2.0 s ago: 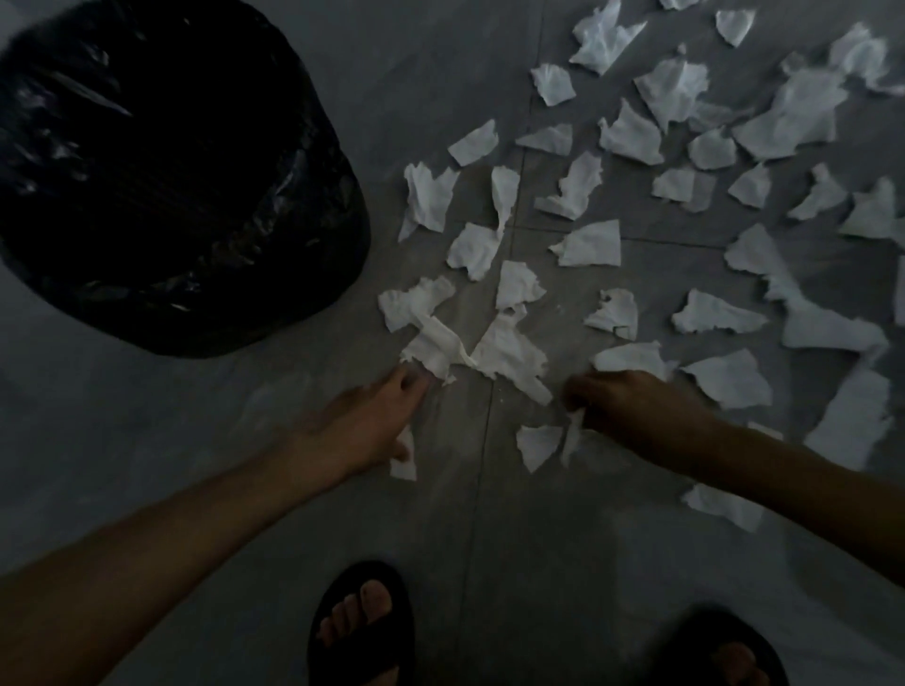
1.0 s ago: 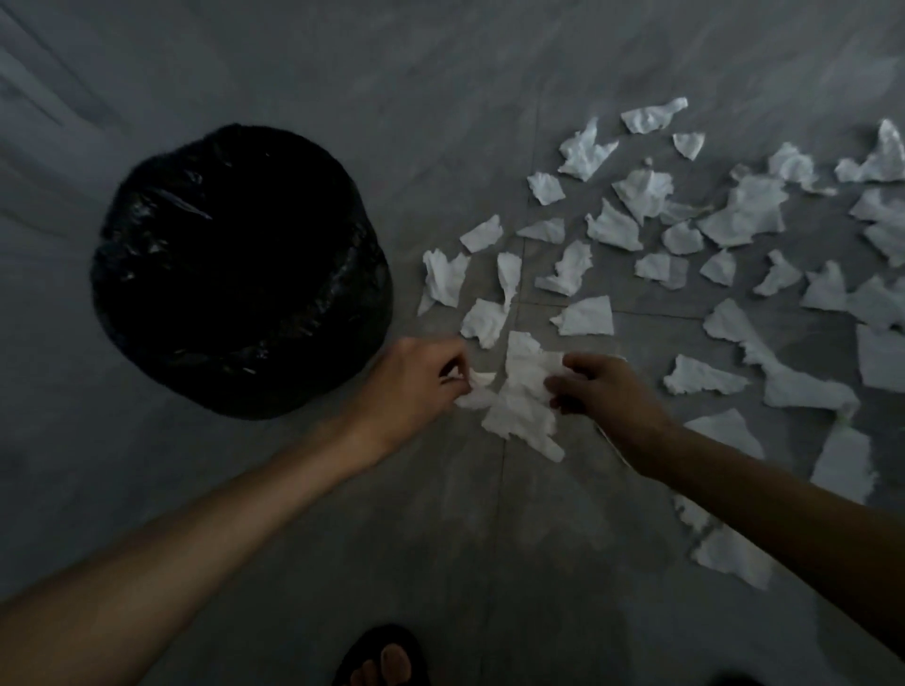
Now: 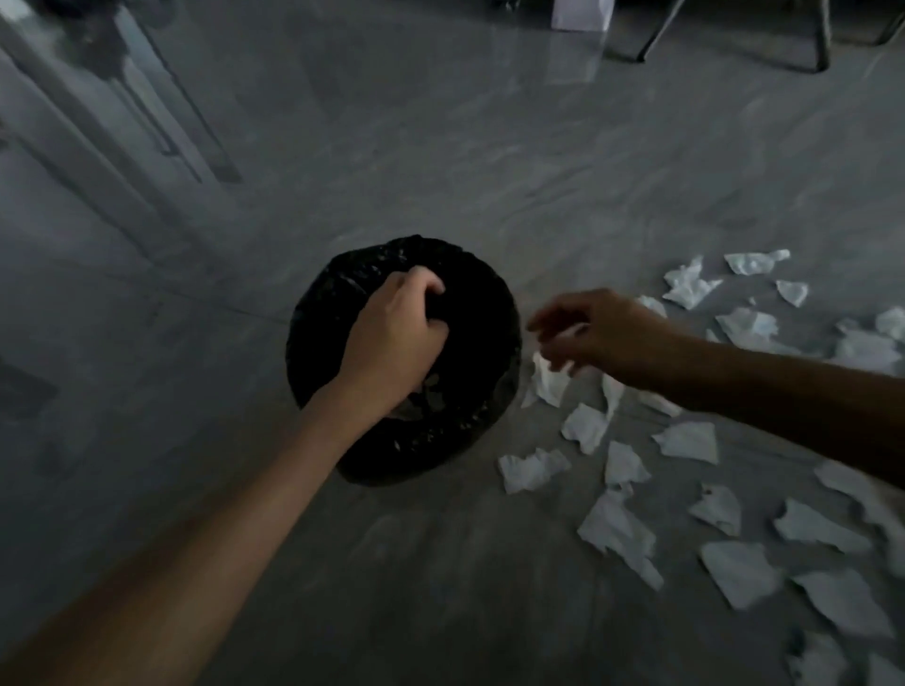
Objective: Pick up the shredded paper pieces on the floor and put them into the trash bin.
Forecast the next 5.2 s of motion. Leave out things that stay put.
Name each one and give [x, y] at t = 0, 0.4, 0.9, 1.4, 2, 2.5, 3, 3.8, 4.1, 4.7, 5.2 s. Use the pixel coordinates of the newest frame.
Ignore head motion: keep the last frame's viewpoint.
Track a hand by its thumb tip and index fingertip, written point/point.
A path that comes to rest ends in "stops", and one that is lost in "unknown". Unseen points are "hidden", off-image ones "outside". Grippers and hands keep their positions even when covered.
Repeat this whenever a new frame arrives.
white paper scraps: [533, 468] [533, 468] [563, 465] [609, 444] [656, 326] [412, 350] hidden hidden hidden hidden hidden
white paper scraps: [619, 535] [619, 535] [617, 504] [691, 442] [631, 416] [473, 284] hidden hidden hidden hidden hidden
white paper scraps: [549, 379] [549, 379] [549, 379] [549, 379] [549, 379] [549, 379] [549, 379] [563, 367] [594, 372] [608, 373] [623, 371]
white paper scraps: [659, 403] [659, 403] [659, 403] [659, 403] [659, 403] [659, 403] [659, 403] [672, 406] [669, 396] [639, 370] [669, 381]
left hand: [435, 319]/[440, 290] [590, 451]/[596, 418] [574, 460]/[554, 469] [614, 439]/[600, 445] [677, 319]/[662, 316] [402, 345]/[400, 336] [507, 284]/[513, 257] [577, 384]/[567, 358] [598, 367]/[601, 364] [609, 367]/[607, 348] [631, 355]/[620, 359]
right hand: [542, 348]/[528, 331] [621, 553]/[600, 510] [629, 498]/[624, 490] [711, 458]/[709, 426] [646, 416]/[644, 418] [479, 275]/[479, 270] [592, 294]/[582, 284] [676, 403]/[678, 399] [674, 395]/[673, 378] [663, 364]/[661, 363] [680, 377]/[676, 384]

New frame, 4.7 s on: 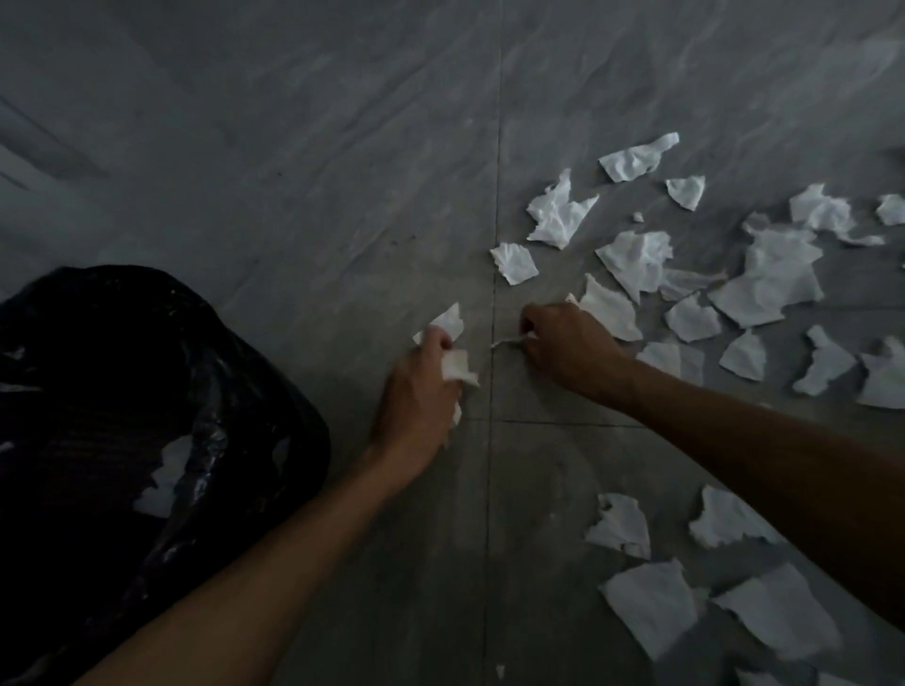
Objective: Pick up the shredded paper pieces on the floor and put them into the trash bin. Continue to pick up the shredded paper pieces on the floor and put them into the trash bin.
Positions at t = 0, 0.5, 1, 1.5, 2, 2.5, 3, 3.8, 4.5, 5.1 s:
white paper scraps: [457, 371] [466, 371] [76, 473] hidden hidden hidden hidden hidden hidden hidden
white paper scraps: [512, 341] [538, 360] [93, 315] hidden hidden hidden hidden hidden hidden hidden
white paper scraps: [652, 605] [652, 605] [652, 605] [652, 605] [652, 605] [661, 618] [637, 572] [734, 567] [691, 586] outside
white paper scraps: [781, 610] [781, 610] [781, 610] [781, 610] [781, 610] [770, 617] outside outside outside [180, 359]
left hand: [454, 365]/[446, 339] [470, 348]/[456, 358] [69, 458]/[65, 449] outside [656, 585]/[680, 531] [642, 615]/[680, 564] [622, 561]/[627, 549] [716, 554]/[717, 550] [673, 578]/[666, 563] outside
right hand: [527, 337]/[527, 334] [537, 365]/[534, 374] [31, 351]/[49, 371] [83, 376]/[90, 358] [788, 623]/[773, 610] [775, 628]/[774, 605] outside/[762, 667] outside [766, 683]/[762, 663] [170, 387]/[188, 366]

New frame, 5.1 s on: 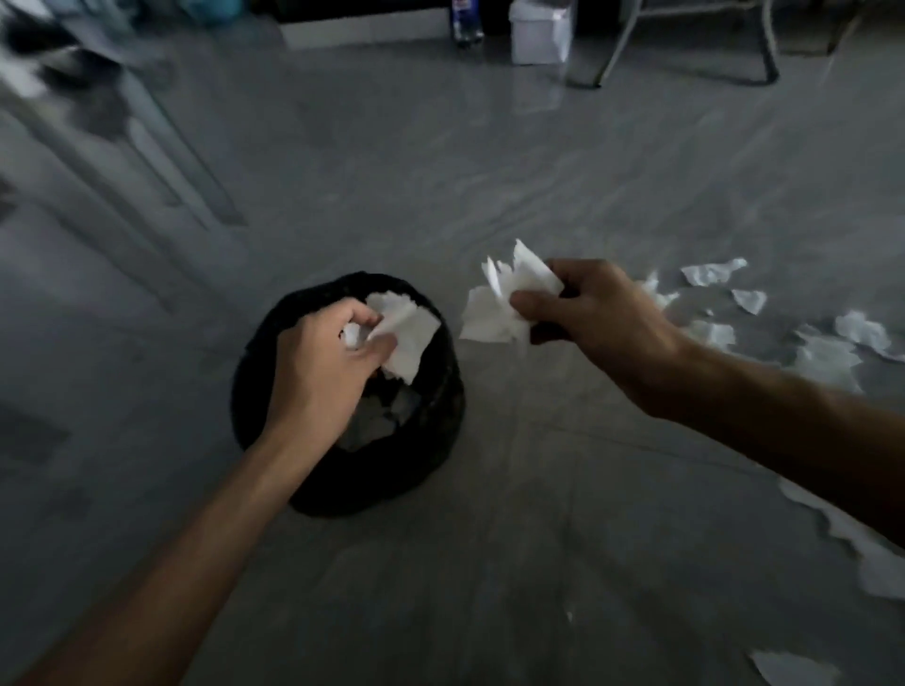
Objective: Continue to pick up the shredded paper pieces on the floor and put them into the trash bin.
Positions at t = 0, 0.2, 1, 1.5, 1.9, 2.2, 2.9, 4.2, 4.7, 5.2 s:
white paper scraps: [400, 332] [330, 371] hidden hidden hidden hidden hidden hidden hidden hidden
white paper scraps: [506, 294] [380, 284] hidden hidden hidden hidden hidden hidden hidden hidden
white paper scraps: hidden hidden [799, 651] outside [779, 666] outside outside hidden hidden hidden
white paper scraps: hidden hidden hidden hidden hidden hidden hidden [809, 500] [809, 500] [831, 523]
left hand: [389, 337]/[384, 331] [319, 378]/[318, 368] [708, 453]/[708, 422] outside/[871, 667] [798, 655]/[791, 641] outside outside [436, 321]/[443, 291] [877, 508]/[879, 490] [866, 541]/[868, 489]
right hand: [513, 298]/[505, 299] [396, 285]/[394, 292] [781, 502]/[761, 489] outside outside outside outside [502, 332]/[492, 320] outside outside

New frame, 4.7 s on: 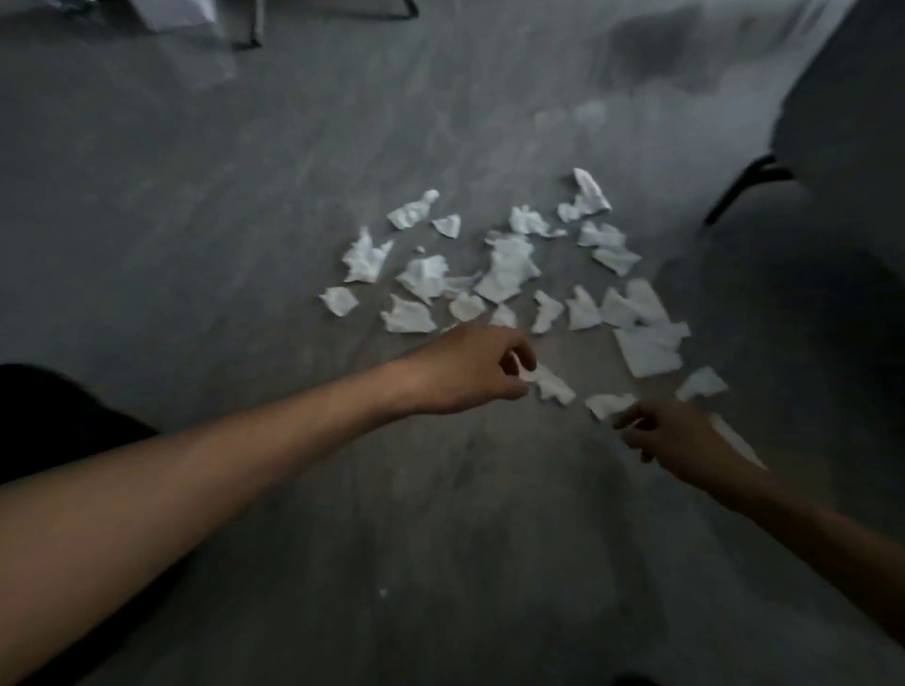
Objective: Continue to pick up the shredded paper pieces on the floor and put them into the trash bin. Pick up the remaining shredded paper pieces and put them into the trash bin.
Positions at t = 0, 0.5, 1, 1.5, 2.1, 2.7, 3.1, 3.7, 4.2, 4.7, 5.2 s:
white paper scraps: [547, 382] [562, 391] [580, 383] [618, 414] [606, 340] [475, 286] [75, 304] hidden hidden hidden hidden
white paper scraps: [737, 441] [717, 454] [709, 406] [696, 388] [659, 361] [548, 376] [233, 314] outside hidden hidden hidden
white paper scraps: [409, 315] [409, 315] [409, 315] [409, 315] [409, 315] [409, 315] [409, 315] [409, 315] [409, 315] [409, 315] [428, 327]
left hand: [533, 389]/[538, 370] [576, 397]/[570, 355] [576, 385]/[567, 383] [617, 397]/[616, 392] [591, 338]/[589, 342] [465, 284]/[459, 274] [6, 315]/[1, 307] outside [214, 293]/[217, 272] [398, 323]/[403, 297] [425, 320]/[418, 323]
right hand: [633, 439]/[628, 434] [734, 462]/[726, 449] [712, 395]/[715, 383] [693, 386]/[692, 380] [662, 377]/[659, 368] [537, 359]/[535, 360] [213, 301]/[224, 306] outside [323, 289]/[308, 288] [500, 326]/[495, 303] [498, 302]/[493, 299]

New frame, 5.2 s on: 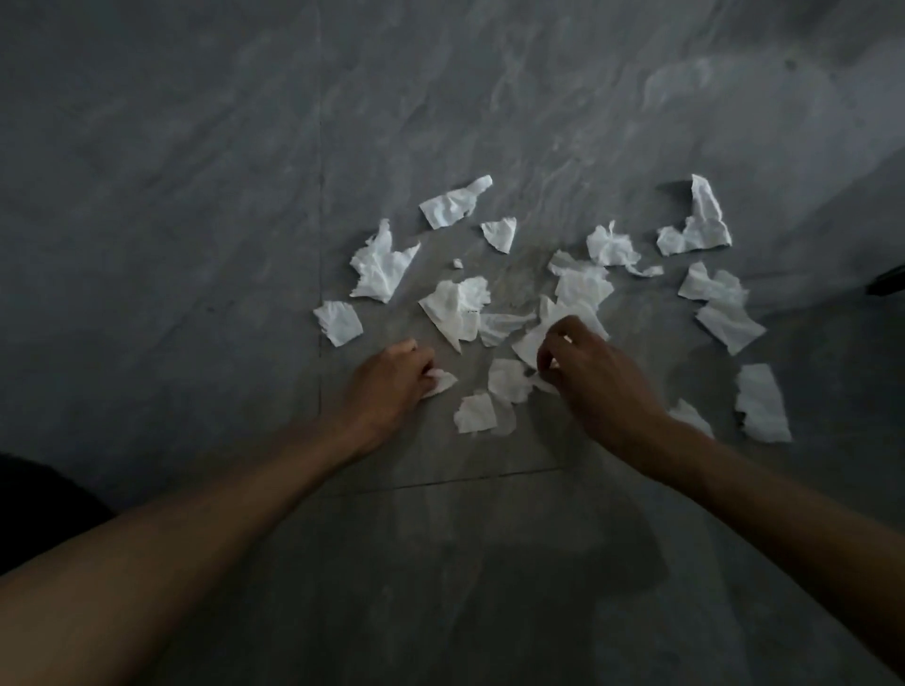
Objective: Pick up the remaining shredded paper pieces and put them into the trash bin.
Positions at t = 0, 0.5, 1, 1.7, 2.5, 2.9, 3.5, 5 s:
white paper scraps: [438, 380] [494, 420] [498, 427] outside hidden hidden hidden hidden
white paper scraps: [544, 382] [537, 384] [591, 413] [10, 492] hidden hidden hidden hidden
white paper scraps: [338, 322] [338, 322] [338, 322] [338, 322] [338, 322] [338, 322] [351, 329] [273, 317]
white paper scraps: [455, 307] [455, 307] [455, 307] [455, 307] [455, 307] [455, 307] [458, 324] [385, 313]
left hand: [435, 376]/[425, 379] [497, 423]/[495, 400] [504, 422]/[490, 421] outside outside [244, 347]/[249, 315] [339, 328]/[336, 316] [249, 321]/[234, 313]
right hand: [542, 372]/[536, 366] [536, 373]/[538, 370] [587, 412]/[597, 413] outside outside [409, 353]/[400, 343] [446, 309]/[456, 316] [355, 315]/[353, 323]

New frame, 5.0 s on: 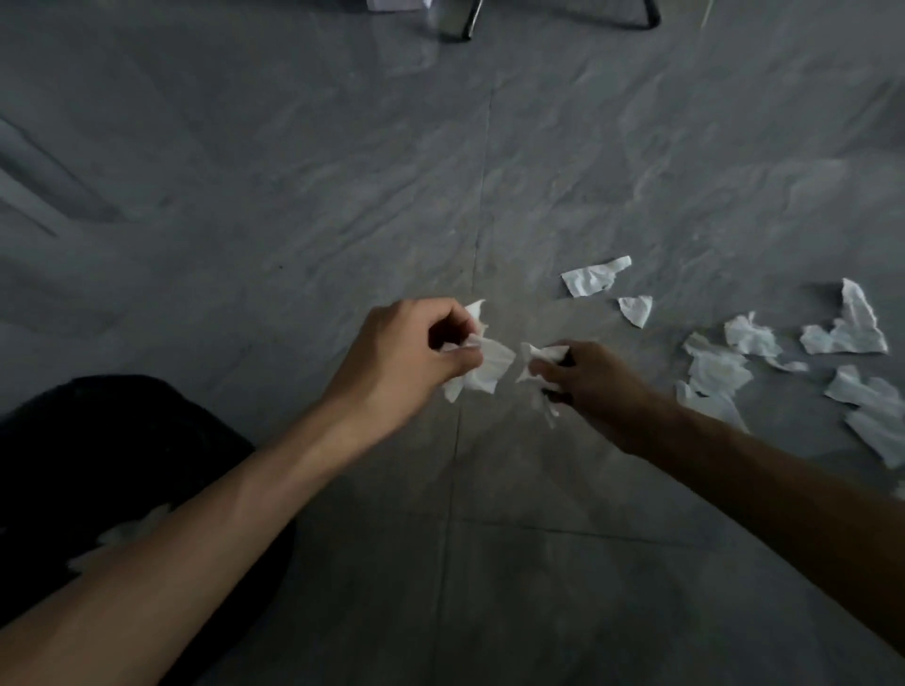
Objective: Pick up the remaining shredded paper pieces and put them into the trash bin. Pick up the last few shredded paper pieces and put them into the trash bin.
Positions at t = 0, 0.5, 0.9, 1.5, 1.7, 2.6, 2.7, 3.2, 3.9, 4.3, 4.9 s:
trash bin with black liner: [127, 502] [127, 502] [127, 502] [174, 518] [209, 477] [318, 385] stops
white paper scraps: [478, 359] [123, 487] hidden hidden hidden hidden hidden hidden hidden hidden hidden
white paper scraps: [542, 368] [239, 384] [81, 496] hidden hidden hidden hidden hidden hidden hidden hidden
white paper scraps: [713, 382] [713, 382] [713, 382] [713, 382] [713, 382] [713, 382] [713, 382] [724, 424] [804, 397] [467, 291] hidden
white paper scraps: [831, 550] [831, 550] [831, 550] [831, 550] [831, 550] [831, 550] [831, 550] [876, 530] [786, 499] [613, 308] hidden
left hand: [475, 360]/[471, 353] [103, 487]/[96, 489] [47, 542]/[47, 522] [24, 528]/[43, 502] [53, 498]/[75, 473] [767, 408]/[764, 395] [808, 443]/[812, 421] [716, 459]/[712, 414] [801, 401]/[800, 395] [477, 298]/[479, 294] [321, 324]/[339, 298]
right hand: [524, 366]/[523, 373] [202, 391]/[216, 409] [58, 503]/[90, 491] [136, 505]/[187, 507] [193, 456]/[218, 470] [861, 473]/[859, 470] [895, 535]/[893, 521] [889, 529]/[894, 502] [799, 493]/[789, 494] [624, 309]/[619, 323] [395, 336]/[376, 321]

